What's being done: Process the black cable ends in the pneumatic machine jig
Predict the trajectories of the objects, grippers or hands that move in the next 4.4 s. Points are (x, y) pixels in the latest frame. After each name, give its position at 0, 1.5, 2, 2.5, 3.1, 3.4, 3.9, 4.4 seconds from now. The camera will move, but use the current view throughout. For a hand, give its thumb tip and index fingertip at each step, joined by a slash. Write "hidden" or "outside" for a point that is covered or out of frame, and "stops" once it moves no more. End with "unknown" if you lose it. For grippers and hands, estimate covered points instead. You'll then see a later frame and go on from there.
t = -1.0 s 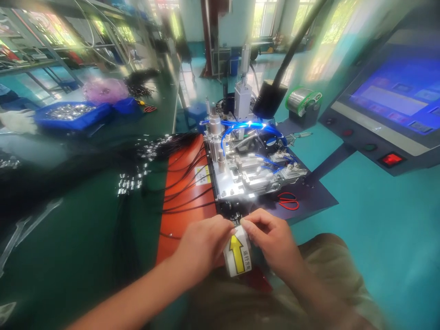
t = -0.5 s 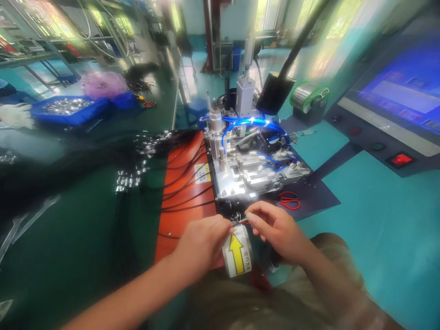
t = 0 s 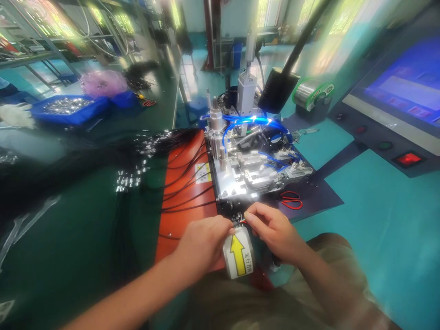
left hand: (233, 231)/(227, 239) (222, 219)/(231, 219) (223, 218)/(231, 219) (224, 218)/(231, 221) (226, 220)/(232, 221) (226, 222)/(232, 221) stops

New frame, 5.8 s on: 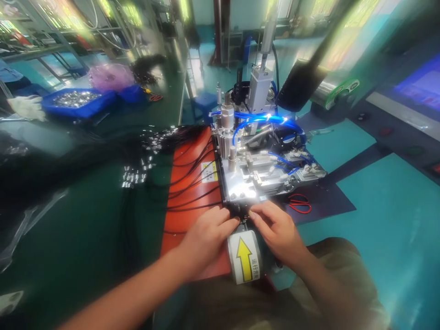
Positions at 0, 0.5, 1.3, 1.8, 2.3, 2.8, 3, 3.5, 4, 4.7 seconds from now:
black cable with stripped end: (175, 233) (175, 233) (182, 210) (187, 223) stops
black cable with stripped end: hidden hidden hidden hidden hidden (150, 268) (181, 243) (185, 221) (182, 229) (183, 229)
left hand: (230, 227)/(238, 226) (230, 227)/(237, 226) (223, 230)/(228, 231) (125, 200)/(106, 207) (135, 215)/(108, 220) unknown
right hand: (254, 214)/(251, 218) (254, 213)/(251, 219) (257, 249)/(255, 258) outside outside outside/(147, 265) (191, 294)/(185, 264) (266, 264)/(257, 235) (263, 242)/(258, 228) (264, 232)/(259, 239)

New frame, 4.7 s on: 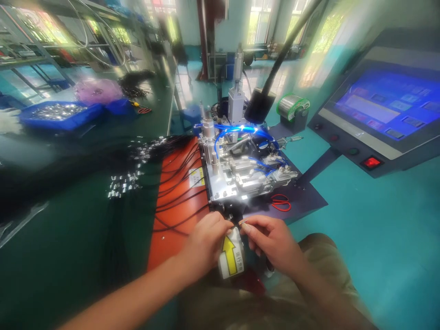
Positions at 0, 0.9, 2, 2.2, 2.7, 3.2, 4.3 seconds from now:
right hand: (244, 226)/(241, 233) (244, 224)/(240, 228) (239, 220)/(237, 230) (237, 221)/(235, 231) (236, 229)/(237, 229) (237, 225)/(236, 228) (234, 221)/(234, 223)

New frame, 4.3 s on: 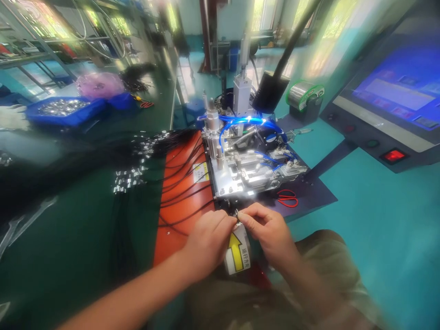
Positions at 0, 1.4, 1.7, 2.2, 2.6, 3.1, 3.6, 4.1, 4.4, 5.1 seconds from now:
left hand: (230, 230)/(235, 232) (227, 230)/(230, 222) (224, 221)/(227, 225) (223, 220)/(226, 226) (223, 219)/(227, 223) (224, 219)/(227, 223) (223, 226)/(228, 222) (224, 223)/(226, 223) stops
right hand: (240, 217)/(240, 219) (244, 208)/(244, 218) (242, 208)/(241, 216) (241, 208)/(241, 216) (241, 207)/(241, 216) (241, 208)/(241, 216) (242, 208)/(242, 216) (242, 207)/(241, 216) (242, 213)/(241, 221) (242, 212)/(242, 219)

